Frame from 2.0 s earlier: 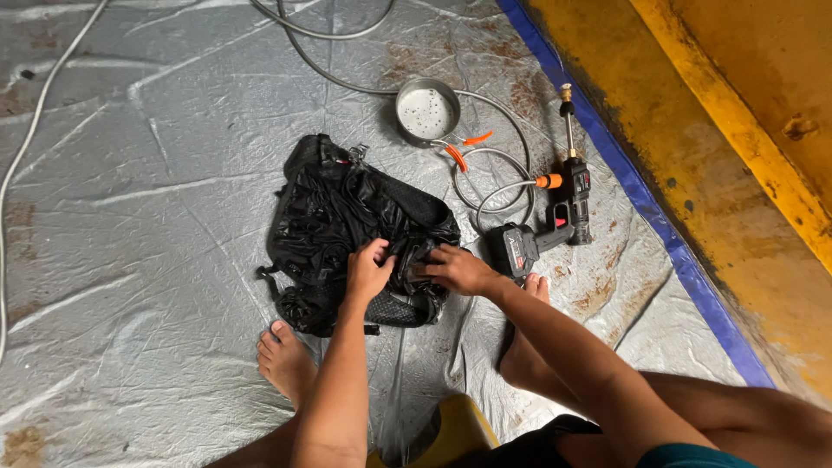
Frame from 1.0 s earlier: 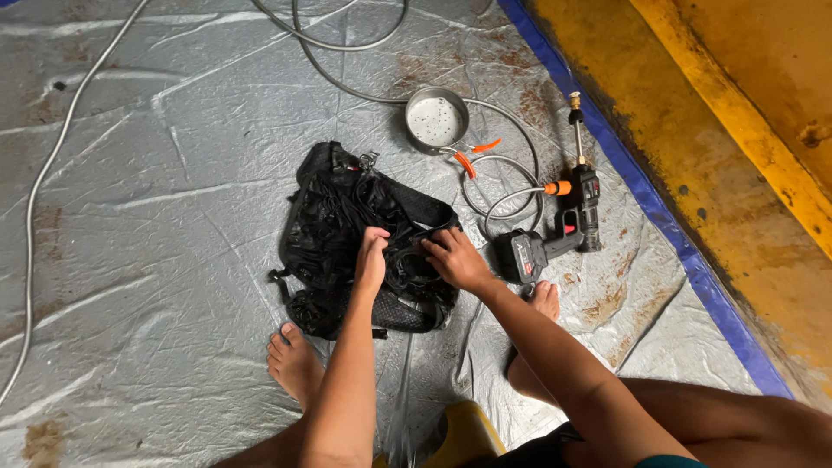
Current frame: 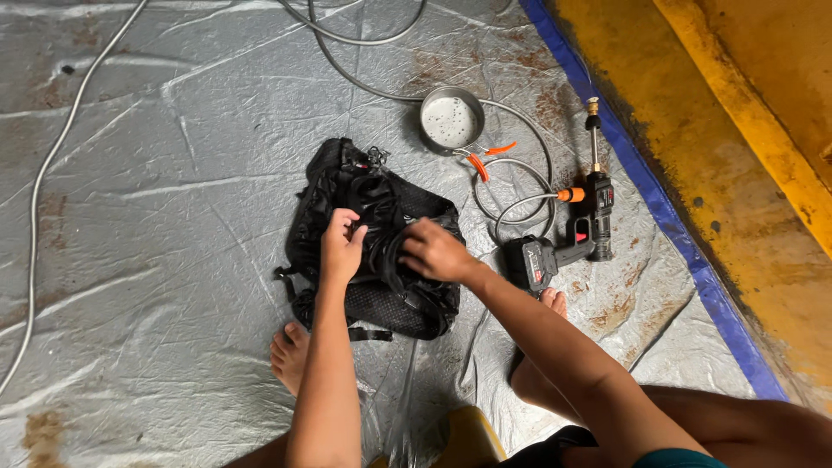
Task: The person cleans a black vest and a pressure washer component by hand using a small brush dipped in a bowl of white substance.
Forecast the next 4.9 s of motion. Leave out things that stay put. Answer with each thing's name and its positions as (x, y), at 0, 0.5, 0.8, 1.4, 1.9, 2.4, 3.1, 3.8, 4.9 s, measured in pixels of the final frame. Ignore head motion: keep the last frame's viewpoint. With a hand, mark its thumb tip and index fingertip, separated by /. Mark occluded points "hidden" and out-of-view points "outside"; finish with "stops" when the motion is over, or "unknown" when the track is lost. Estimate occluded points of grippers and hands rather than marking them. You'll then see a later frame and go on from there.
small brown scrub brush: hidden hidden hidden hidden (419, 207) (450, 124) (426, 181) (399, 245) (422, 252)
left hand: (364, 229)/(355, 220) (377, 252)/(363, 237) (342, 237)/(336, 223) (342, 238)/(331, 231) (360, 225)/(349, 215) (354, 222)/(342, 217) (374, 221)/(362, 215) (368, 234)/(358, 218) (393, 243)/(393, 242)
right hand: (400, 257)/(404, 249) (390, 246)/(384, 234) (372, 238)/(376, 230) (385, 233)/(375, 219) (436, 209)/(434, 197) (450, 140)/(453, 126) (381, 228)/(381, 218) (411, 252)/(401, 250) (436, 268)/(433, 256)

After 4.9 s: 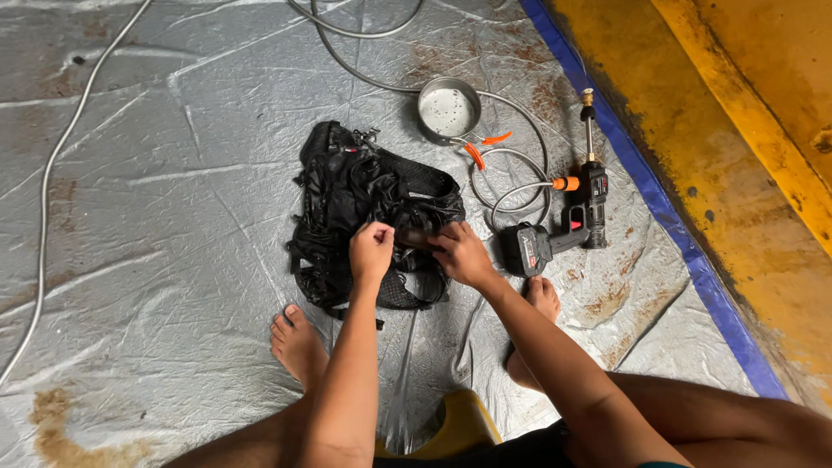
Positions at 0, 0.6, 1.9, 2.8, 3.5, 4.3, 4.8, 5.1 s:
small brown scrub brush: (419, 239) hidden (429, 204) (425, 229) (423, 243) (432, 252) (450, 221) (454, 221)
left hand: (391, 231)/(391, 230) (407, 231)/(408, 227) (420, 234)/(397, 214) (415, 223)/(413, 225) (406, 256)/(372, 213) stops
right hand: (432, 255)/(429, 243) (414, 235)/(417, 212) (436, 214)/(438, 199) (427, 241)/(420, 229) (417, 248)/(413, 238) (425, 259)/(423, 249) (445, 232)/(446, 219) (446, 231)/(446, 223)

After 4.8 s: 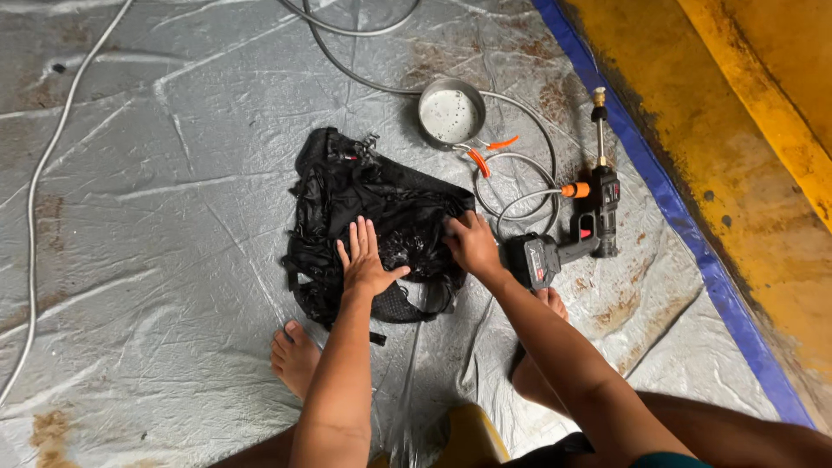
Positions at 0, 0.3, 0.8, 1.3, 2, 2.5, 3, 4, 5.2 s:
black vest-style backpack: (374, 226) (375, 226) (375, 226) (377, 224) (365, 213) (353, 213) (354, 223) stops
small brown scrub brush: (452, 230) (456, 230) (450, 253) (473, 214) (450, 116) (448, 119) (426, 243) (445, 236) (420, 198)
left hand: (408, 272)/(369, 222) (408, 271)/(369, 222) (407, 271)/(369, 221) (415, 231)/(387, 213) (413, 216)/(399, 169) (414, 243)/(415, 225) (420, 279)/(420, 259) (411, 294)/(413, 273) (424, 285)/(412, 255)
right hand: (447, 241)/(448, 228) (448, 240)/(448, 232) (452, 267)/(446, 258) (492, 219)/(486, 207) (450, 133)/(454, 114) (452, 139)/(459, 125) (435, 251)/(419, 240) (460, 247)/(440, 234) (435, 218)/(416, 201)

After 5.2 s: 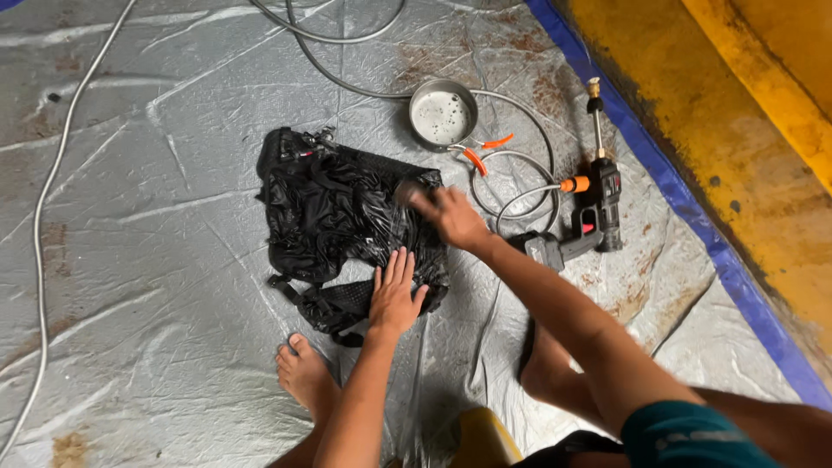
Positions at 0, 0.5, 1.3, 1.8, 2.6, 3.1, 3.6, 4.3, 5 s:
small brown scrub brush: (416, 196) (432, 202) (424, 222) (406, 241) (409, 230) (407, 221) (403, 228) (431, 225) (405, 243)
left hand: (426, 284)/(412, 254) (428, 284)/(413, 249) (420, 295)/(406, 258) (418, 299)/(406, 257) (391, 266)/(373, 244) (393, 271)/(377, 255) (401, 282)/(386, 259) (393, 290)/(377, 254) (396, 289)/(380, 255)
right hand: (432, 215)/(412, 199) (440, 222)/(424, 199) (439, 238)/(420, 217) (419, 257)/(398, 242) (423, 249)/(406, 228) (414, 245)/(404, 220) (410, 254)/(398, 228) (431, 246)/(431, 220) (413, 262)/(401, 240)

